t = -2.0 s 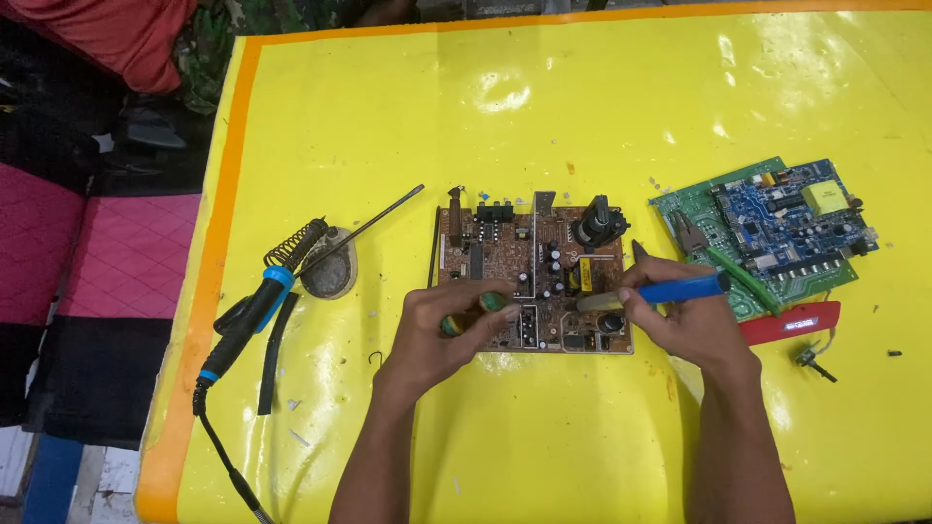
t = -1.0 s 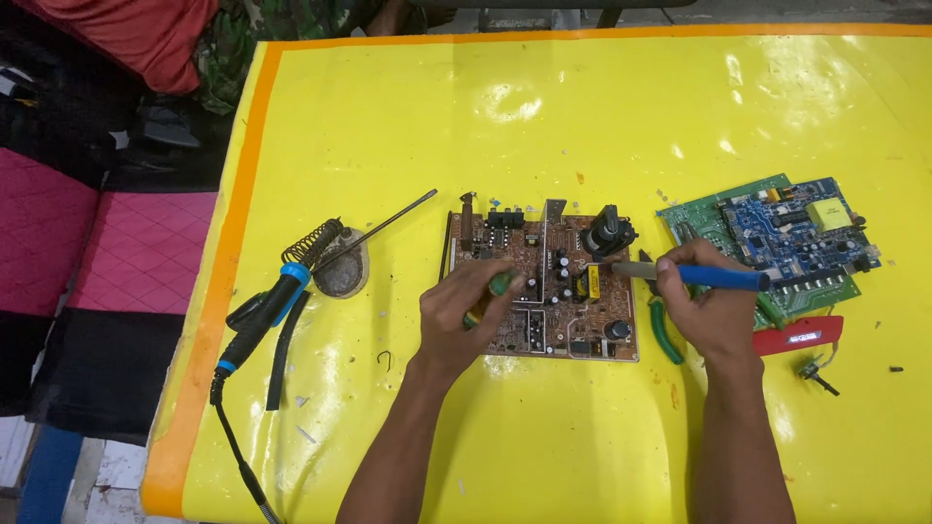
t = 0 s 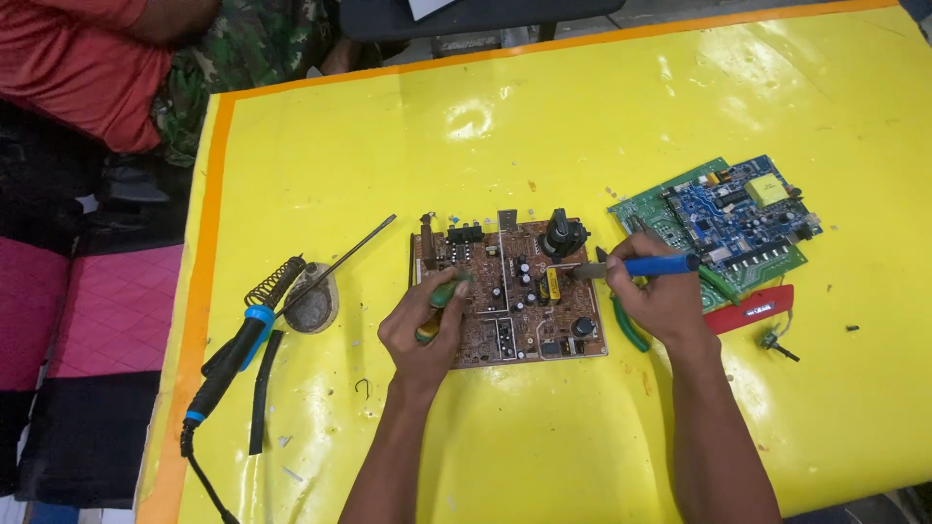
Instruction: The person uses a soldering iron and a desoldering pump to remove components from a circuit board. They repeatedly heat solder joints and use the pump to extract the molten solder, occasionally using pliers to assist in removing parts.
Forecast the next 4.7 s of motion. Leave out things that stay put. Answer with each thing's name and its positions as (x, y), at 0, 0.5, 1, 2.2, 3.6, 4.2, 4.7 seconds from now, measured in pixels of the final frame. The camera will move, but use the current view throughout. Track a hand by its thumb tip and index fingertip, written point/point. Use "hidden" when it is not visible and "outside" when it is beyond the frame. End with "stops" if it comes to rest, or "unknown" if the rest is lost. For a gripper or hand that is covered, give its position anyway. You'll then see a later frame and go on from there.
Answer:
blue-handled brush: (633, 268) (629, 272) (591, 270) (576, 269) (562, 268) (577, 266) (589, 270)
left hand: (462, 288)/(453, 271) (463, 288)/(456, 271) (468, 293)/(458, 276) (449, 281)/(440, 266) (469, 287)/(456, 269) (459, 289)/(450, 274) (438, 286)/(432, 275)
right hand: (609, 252)/(607, 265) (606, 259)/(607, 272) (565, 268)/(568, 260) (555, 263)/(557, 250) (544, 267)/(544, 253) (561, 255)/(561, 245) (567, 260)/(567, 260)

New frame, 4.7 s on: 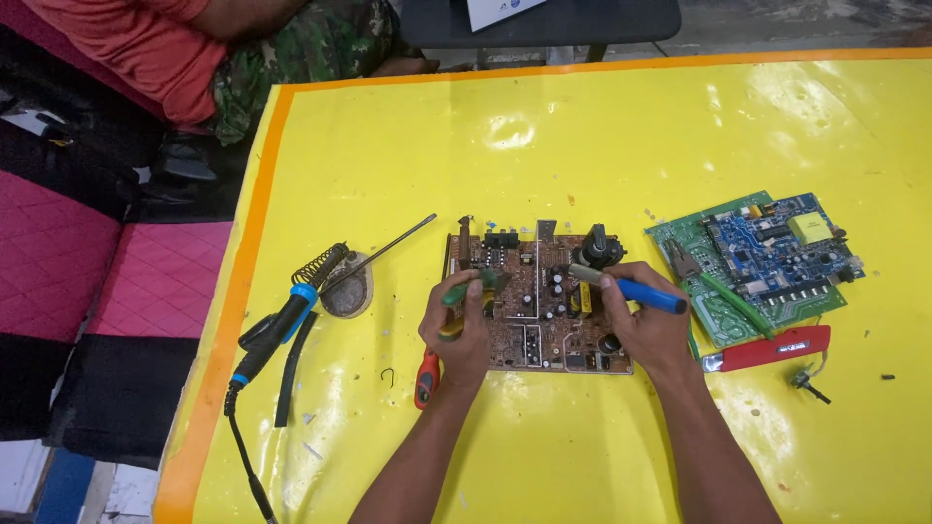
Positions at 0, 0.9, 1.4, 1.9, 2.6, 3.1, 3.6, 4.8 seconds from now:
blue-handled brush: (626, 288) (685, 280) (678, 285) (673, 287) (673, 295) (674, 293) (647, 306) (648, 308)
left hand: (477, 287)/(473, 276) (474, 284)/(469, 270) (467, 282)/(463, 269) (475, 277)/(469, 265) (495, 295)/(488, 275) (478, 279)/(474, 266) (487, 284)/(483, 271) (497, 289)/(492, 275)
right hand: (605, 276)/(605, 276) (661, 263)/(658, 274) (657, 273)/(654, 286) (650, 276)/(644, 290) (651, 288)/(648, 300) (647, 286)/(645, 299) (615, 302)/(615, 309) (621, 304)/(619, 314)

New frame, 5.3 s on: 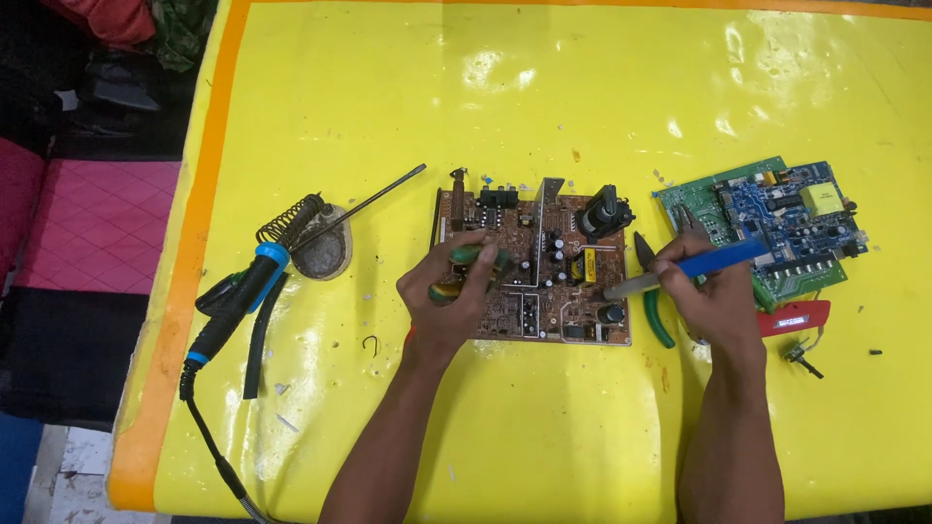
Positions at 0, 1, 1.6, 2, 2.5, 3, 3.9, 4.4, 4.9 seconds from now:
blue-handled brush: (684, 268) (705, 252) (693, 252) (677, 249) (647, 253) (672, 258) (701, 255) (696, 262) (698, 264)
left hand: (488, 249)/(482, 232) (487, 253)/(478, 237) (482, 253)/(469, 237) (487, 255)/(474, 237) (493, 257)/(479, 238) (505, 260)/(493, 240) (502, 264)/(492, 246) (497, 261)/(485, 241) (494, 255)/(482, 235)
right hand: (657, 261)/(652, 268) (685, 240)/(682, 249) (673, 240)/(667, 247) (655, 237)/(654, 241) (622, 241)/(619, 238) (641, 244)/(639, 251) (680, 241)/(677, 247) (673, 252)/(674, 263) (676, 257)/(673, 266)

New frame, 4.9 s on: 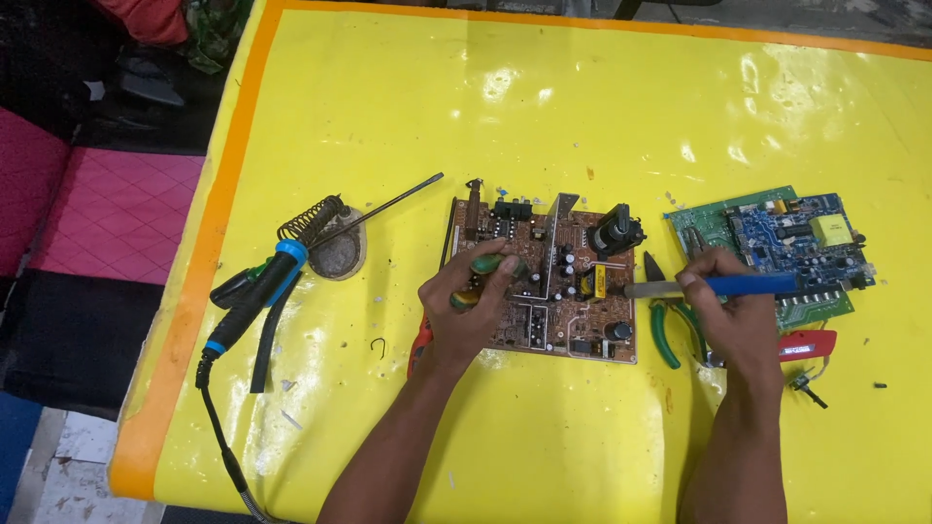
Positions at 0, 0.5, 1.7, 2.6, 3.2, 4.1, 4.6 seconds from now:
blue-handled brush: (709, 287) (716, 304) (575, 267) (574, 280) (581, 275) (580, 274) (573, 284)
left hand: (511, 264)/(500, 243) (500, 260)/(488, 242) (498, 256)/(483, 236) (501, 262)/(488, 243) (505, 264)/(493, 246) stops
right hand: (689, 278)/(684, 287) (687, 289)/(677, 286) (550, 257)/(555, 256) (552, 264)/(554, 263) (561, 257)/(560, 253) (561, 254)/(558, 257) (553, 268)/(552, 277)

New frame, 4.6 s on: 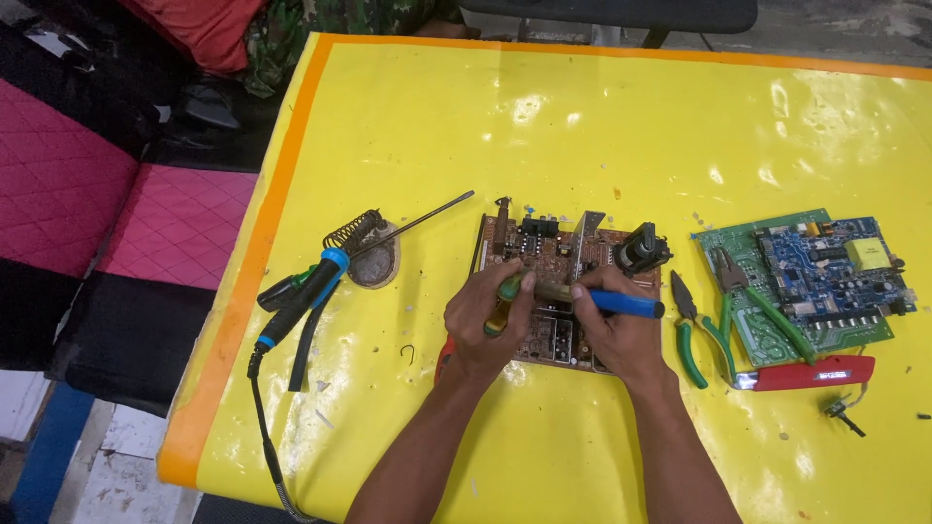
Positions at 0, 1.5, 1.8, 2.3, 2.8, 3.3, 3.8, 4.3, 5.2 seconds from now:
green and yellow handled pliers: (504, 301) (505, 297) (503, 298) (513, 300) (513, 299) (514, 301) (510, 298) (498, 296) (485, 279)
left hand: (531, 277)/(519, 262) (538, 277)/(528, 260) (529, 276)/(519, 261) (535, 281)/(526, 264) (534, 282)/(523, 265) (542, 284)/(529, 267) (534, 281)/(522, 263) (519, 276)/(507, 261) (505, 259)/(497, 245)
right hand: (578, 283)/(576, 292) (580, 273)/(581, 270) (583, 276)/(584, 273) (584, 271)/(586, 265) (566, 275)/(571, 267) (570, 273)/(579, 266) (576, 276)/(578, 276) (578, 275)/(579, 279) (574, 279)/(575, 285)

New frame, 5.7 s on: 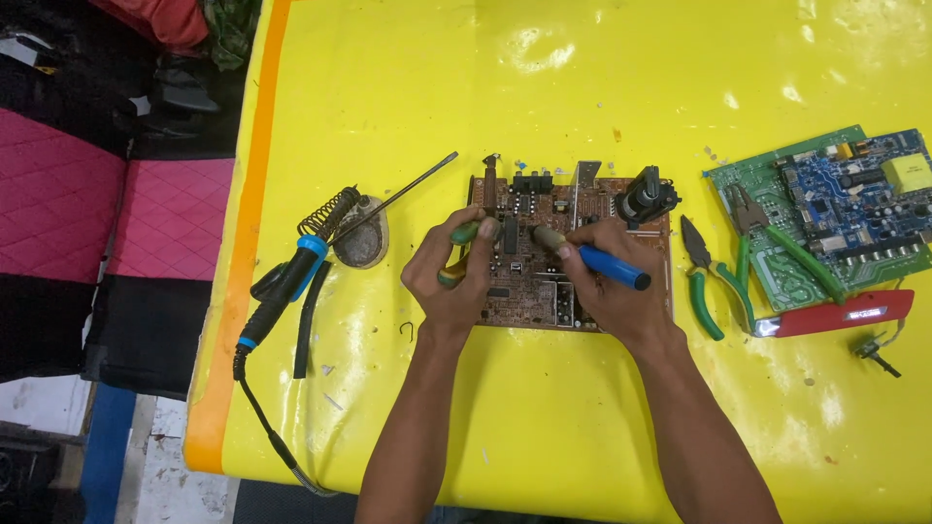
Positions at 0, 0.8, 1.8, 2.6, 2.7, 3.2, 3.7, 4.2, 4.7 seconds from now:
green and yellow handled pliers: (465, 249) (463, 252) (437, 243) (460, 253) (465, 259) (465, 260) (472, 264) stops
left hand: (485, 225)/(475, 207) (482, 224)/(471, 211) (455, 218)/(445, 202) (486, 234)/(478, 216) (495, 233)/(489, 218) (496, 240)/(488, 225) (503, 242)/(496, 229) (507, 243)/(500, 231) (511, 248)/(504, 233)
right hand: (567, 240)/(571, 243) (574, 241)/(575, 248) (571, 246)/(571, 256) (578, 238)/(574, 247) (580, 235)/(578, 245) (588, 235)/(583, 246) (587, 228)/(581, 236) (583, 237)/(580, 246) (581, 235)/(579, 240)

